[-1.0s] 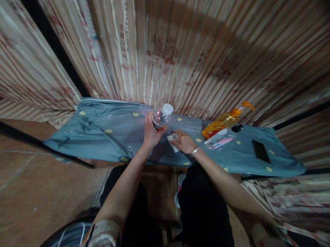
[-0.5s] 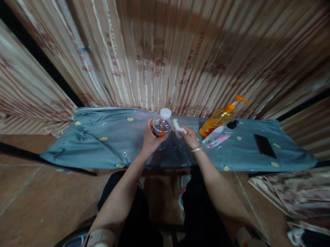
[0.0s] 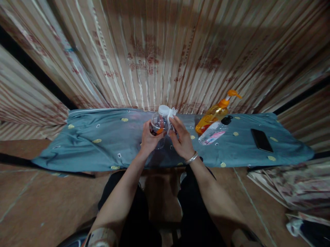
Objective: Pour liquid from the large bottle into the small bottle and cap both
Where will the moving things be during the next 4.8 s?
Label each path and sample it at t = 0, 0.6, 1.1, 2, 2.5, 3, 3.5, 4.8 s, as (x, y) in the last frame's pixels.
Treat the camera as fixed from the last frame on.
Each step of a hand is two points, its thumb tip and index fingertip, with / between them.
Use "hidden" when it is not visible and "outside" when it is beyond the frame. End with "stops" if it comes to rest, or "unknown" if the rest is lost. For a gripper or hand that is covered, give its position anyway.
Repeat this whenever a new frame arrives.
clear plastic bottle with white cap: (159, 126) (162, 131) (170, 137) (170, 138) (170, 139) (168, 134) (172, 138) (170, 135)
folded white tissue: (171, 118) (171, 120) (177, 119) (176, 121) (179, 123) stops
left hand: (166, 133)/(155, 121) (168, 132)/(161, 124) (171, 134)/(164, 128) unknown
right hand: (172, 130)/(168, 118) (173, 128)/(169, 118) (180, 122)/(175, 118) (176, 128)/(174, 118) (180, 124)/(175, 119) (180, 127)/(176, 121) (181, 125)/(175, 121) (180, 123)/(175, 120)

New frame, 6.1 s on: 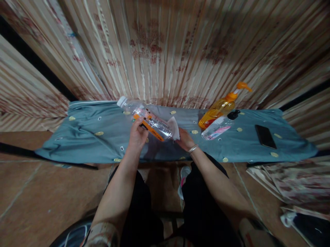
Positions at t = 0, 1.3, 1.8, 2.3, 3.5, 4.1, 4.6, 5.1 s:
clear plastic bottle with white cap: (148, 121) (136, 117) (134, 116) hidden (138, 115) stops
folded white tissue: (174, 128) (167, 138) (167, 138) (167, 139) (165, 137) (188, 125) (149, 130) (189, 129)
left hand: (144, 117)/(143, 115) (145, 122)/(128, 108) (143, 119)/(127, 108) unknown
right hand: (173, 127)/(169, 129) (169, 138)/(168, 134) (165, 143)/(167, 133) (168, 149)/(167, 131) (163, 147)/(167, 131) (190, 133)/(187, 126) (154, 140)/(148, 133) (191, 138)/(187, 132)

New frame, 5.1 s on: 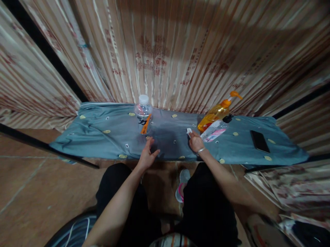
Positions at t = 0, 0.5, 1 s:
folded white tissue: (189, 132) (159, 145) (166, 132)
right hand: (190, 140)/(187, 134) (165, 152)/(157, 145) (169, 140)/(165, 133)

